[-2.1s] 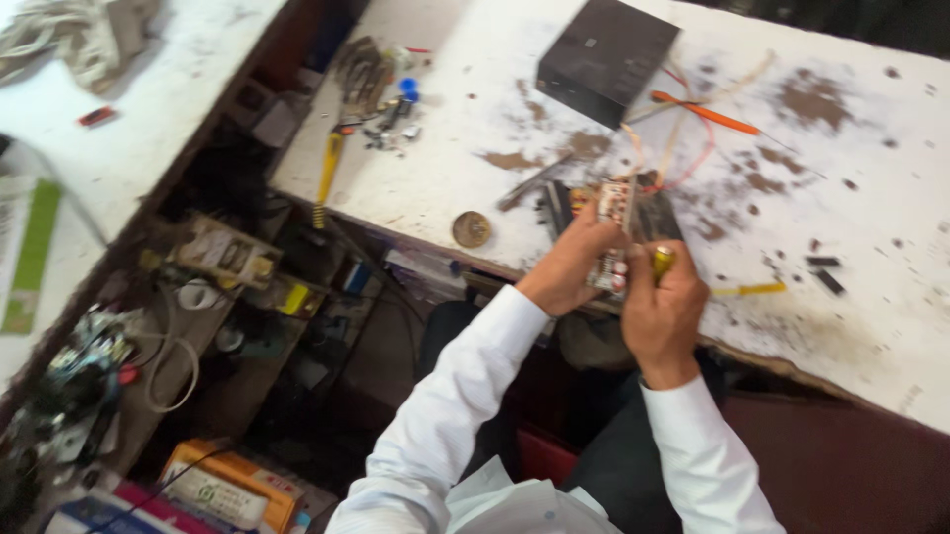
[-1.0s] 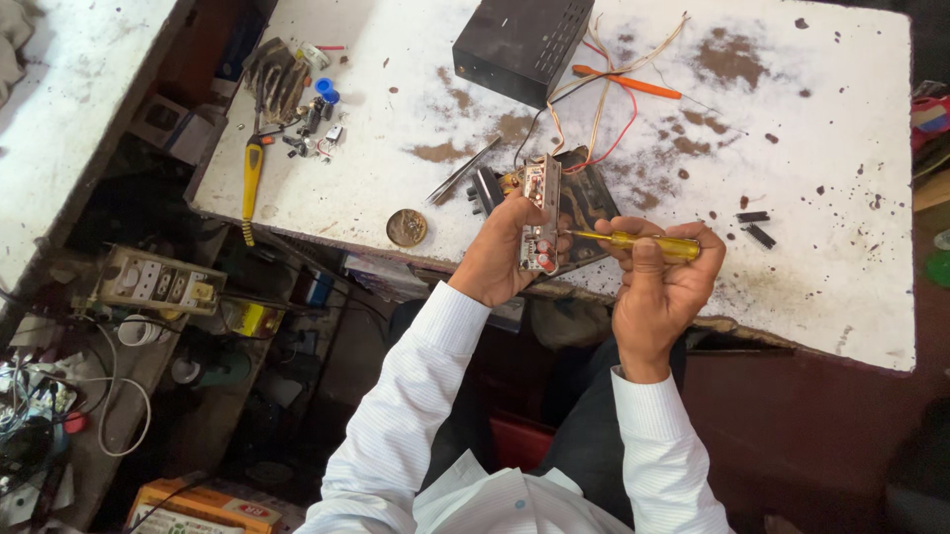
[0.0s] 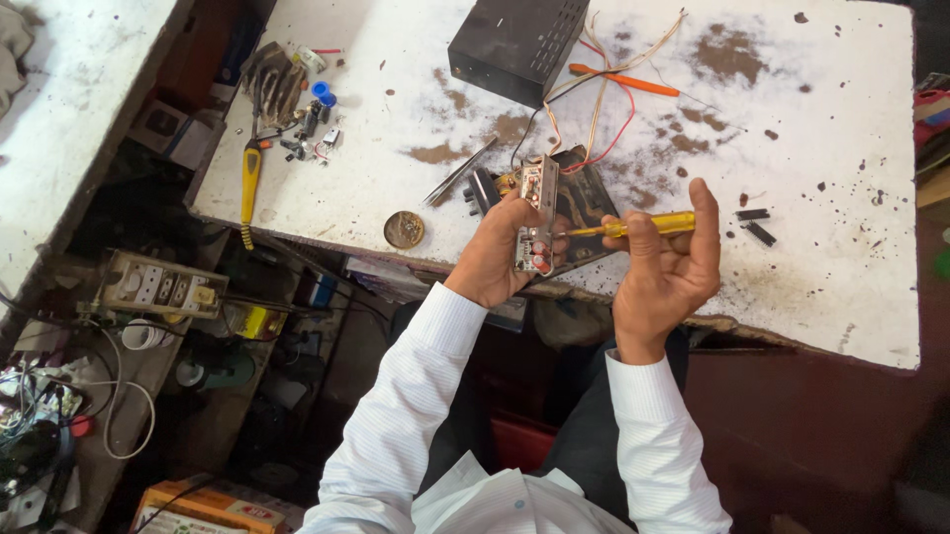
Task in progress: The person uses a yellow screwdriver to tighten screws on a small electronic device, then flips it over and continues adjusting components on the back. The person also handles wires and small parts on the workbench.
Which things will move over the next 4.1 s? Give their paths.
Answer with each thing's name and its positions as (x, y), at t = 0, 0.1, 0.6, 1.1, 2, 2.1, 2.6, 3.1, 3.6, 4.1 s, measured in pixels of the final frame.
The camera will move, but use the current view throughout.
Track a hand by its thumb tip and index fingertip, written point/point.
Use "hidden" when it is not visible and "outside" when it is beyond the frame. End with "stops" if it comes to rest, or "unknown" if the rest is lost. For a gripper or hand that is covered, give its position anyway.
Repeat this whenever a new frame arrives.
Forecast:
right hand: (637, 216)/(699, 179) (634, 221)/(696, 187) (629, 221)/(693, 193) (634, 221)/(694, 194) (636, 224)/(691, 195) (635, 223)/(691, 196) (632, 224)/(684, 204) (641, 224)/(692, 195) (647, 227)/(692, 202) (653, 227)/(699, 192)

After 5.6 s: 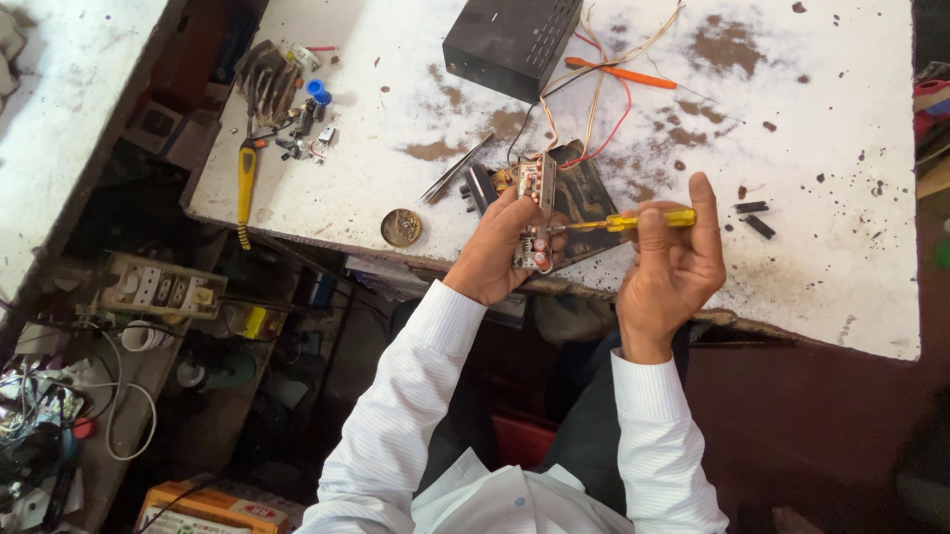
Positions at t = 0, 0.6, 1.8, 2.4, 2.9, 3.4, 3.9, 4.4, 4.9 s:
large yellow screwdriver: (628, 221) (626, 224) (625, 220) (626, 227) (665, 242) (652, 238) (640, 233) (625, 230) (626, 232)
circuit board with metal heatsink: (534, 212) (532, 212) (533, 209) (534, 213) (570, 215) (558, 211) (543, 219) (531, 216) (531, 211)
left hand: (540, 206)/(547, 190) (539, 209)/(543, 193) (538, 205)/(544, 190) (537, 210)/(544, 193) (572, 215)/(580, 224) (566, 207)/(574, 193) (564, 241)/(568, 232) (535, 213)/(542, 193) (536, 212)/(537, 196)
right hand: (650, 213)/(699, 175) (656, 220)/(688, 186) (674, 224)/(699, 193) (670, 221)/(692, 231) (626, 221)/(650, 236) unknown

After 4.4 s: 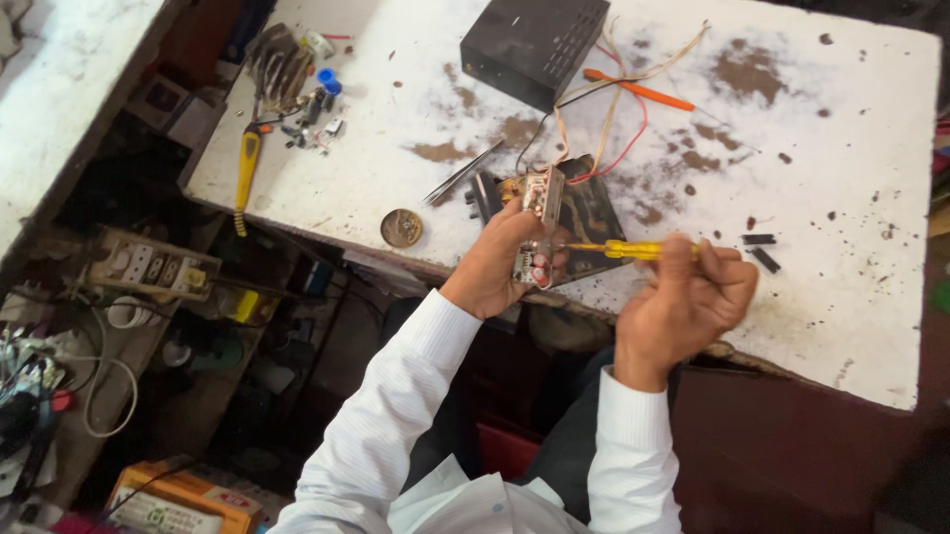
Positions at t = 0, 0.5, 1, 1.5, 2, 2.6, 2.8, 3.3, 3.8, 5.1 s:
large yellow screwdriver: (635, 249) (633, 251) (627, 237) (619, 244) (618, 239) (619, 237) (616, 234) (618, 238) (616, 228) (815, 248)
circuit board with metal heatsink: (539, 225) (539, 221) (538, 218) (537, 218) (542, 216) (542, 217) (539, 217) (538, 217) (540, 216) (590, 197)
left hand: (543, 223)/(552, 202) (544, 222)/(546, 205) (544, 219)/(547, 204) (540, 218)/(545, 202) (539, 220)/(549, 198) (543, 220)/(550, 196) (543, 220)/(550, 196) (539, 217)/(544, 205) (543, 216)/(546, 204) (610, 226)/(566, 208)
right hand: (683, 238)/(703, 267) (679, 234)/(692, 265) (671, 245)/(687, 246) (672, 234)/(685, 248) (675, 229)/(681, 242) (667, 231)/(684, 236) (668, 236)/(682, 237) (662, 227)/(687, 239) (664, 232)/(684, 232) (815, 260)/(835, 238)

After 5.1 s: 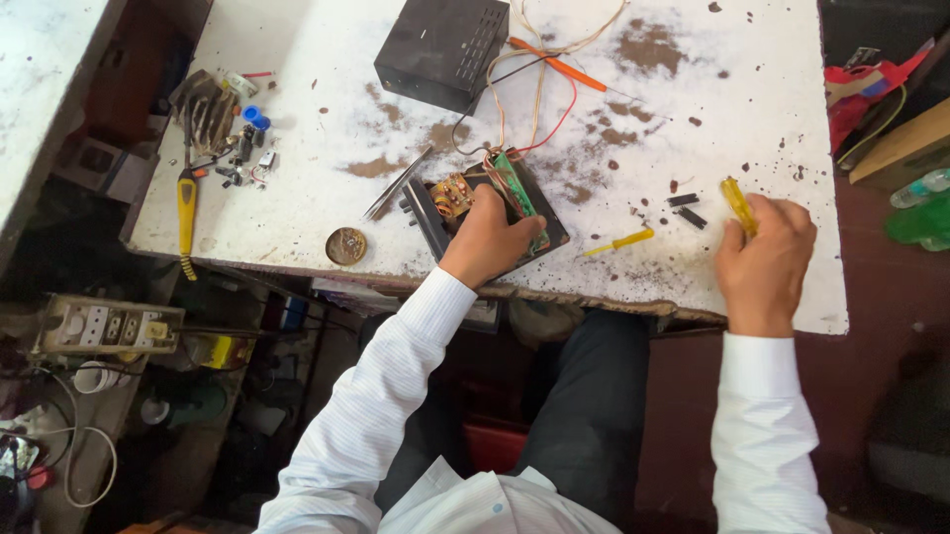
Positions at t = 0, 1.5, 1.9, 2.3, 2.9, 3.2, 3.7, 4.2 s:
small thin yellow screwdriver: (620, 242) (620, 242) (620, 242) (620, 242) (620, 242) (605, 242) (669, 254) hidden
circuit board with metal heatsink: (518, 196) (505, 222) (505, 226) (499, 225) stops
black metal device chassis with wires: (484, 217) (468, 229) (461, 237) stops
left hand: (541, 221)/(498, 210) (502, 239)/(490, 236) (511, 232)/(492, 233) (506, 232)/(487, 234) (506, 235)/(480, 236) (507, 237)/(481, 231) (499, 303)/(501, 250) (488, 287)/(505, 257)
right hand: (732, 221)/(744, 198) (523, 288)/(520, 278) (518, 301)/(520, 293) (512, 307)/(513, 296) (582, 267)/(583, 259) (615, 247)/(610, 231) (677, 258)/(676, 241) (642, 228)/(652, 230)

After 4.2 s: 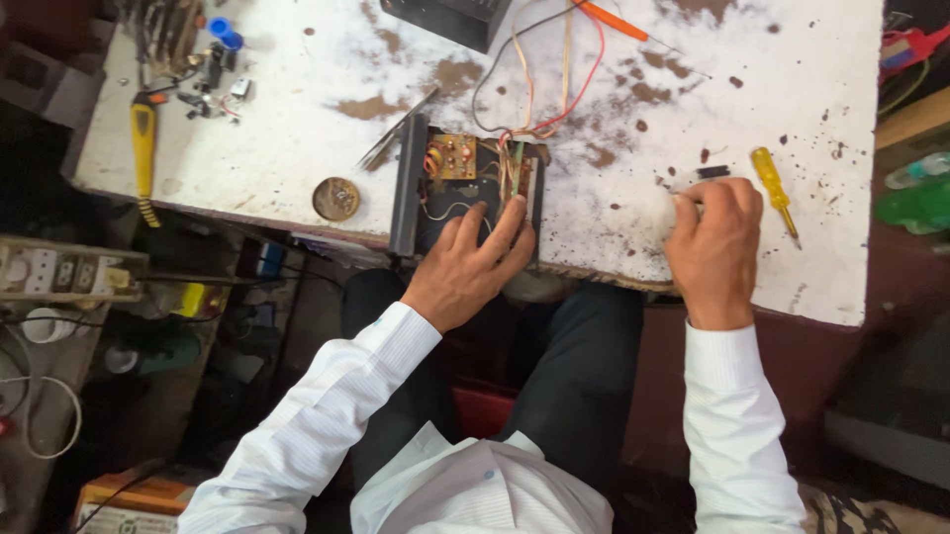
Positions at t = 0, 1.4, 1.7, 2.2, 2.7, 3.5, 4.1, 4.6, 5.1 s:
circuit board with metal heatsink: (517, 187) (516, 211) (514, 207) (494, 200) (502, 196) (499, 196) (496, 196) (498, 211) (500, 209)
black metal device chassis with wires: (469, 197) (469, 197) (469, 197) (469, 197) (458, 207) (452, 206) (447, 210) (455, 210) (457, 209)
left hand: (502, 256)/(525, 224) (532, 290)/(520, 239) (532, 279)/(505, 227) (506, 248)/(486, 221) (512, 261)/(496, 211) (519, 239)/(506, 226) (510, 237)/(502, 198) (509, 268)/(507, 200) (507, 260)/(508, 187)
right hand: (680, 198)/(690, 202) (634, 256)/(631, 245) (604, 259)/(601, 247) (532, 250)/(540, 246) (528, 269)/(530, 270) (522, 277)/(511, 302) (518, 279)/(507, 297) (525, 280)/(512, 285) (524, 282)/(514, 289)

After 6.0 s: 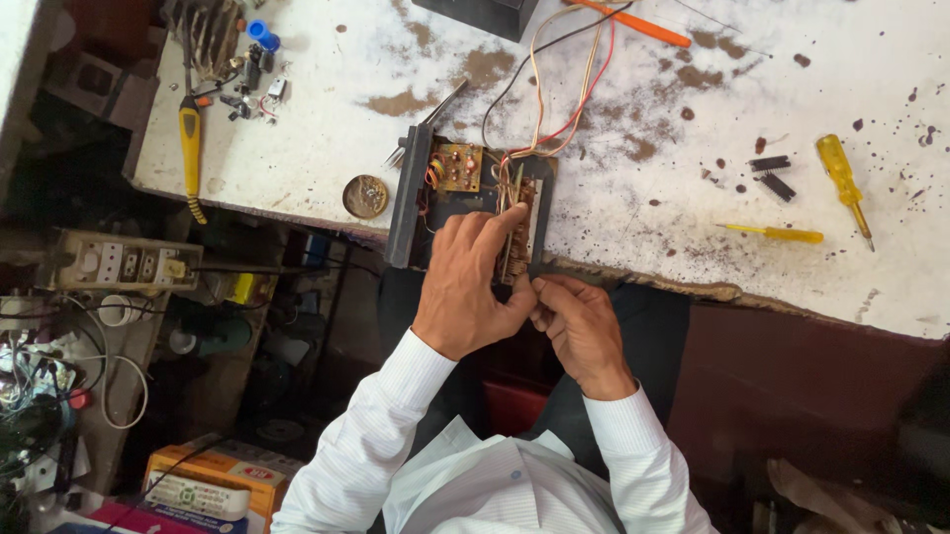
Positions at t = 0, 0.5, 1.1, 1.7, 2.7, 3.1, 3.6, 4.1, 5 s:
circuit board with metal heatsink: (518, 223) (518, 226) (526, 201) hidden hidden hidden hidden (486, 263) hidden
black metal device chassis with wires: (471, 209) (471, 210) (486, 211) (483, 191) (516, 235) (500, 247) (506, 250) (496, 250) (521, 254)
left hand: (518, 281)/(517, 204) (523, 282)/(517, 206) (513, 260)/(526, 213) (433, 221)/(422, 197) (500, 295)/(477, 248) (505, 303)/(482, 245) (436, 258)/(491, 240) (474, 263)/(480, 252) (470, 263)/(479, 260)
right hand: (543, 283)/(530, 283) (543, 287)/(529, 287) (565, 292)/(547, 288) (537, 260)/(537, 242) (670, 177)/(657, 163) (553, 358)/(466, 210) (543, 335)/(430, 201) (558, 327)/(449, 193) (560, 340)/(462, 213)

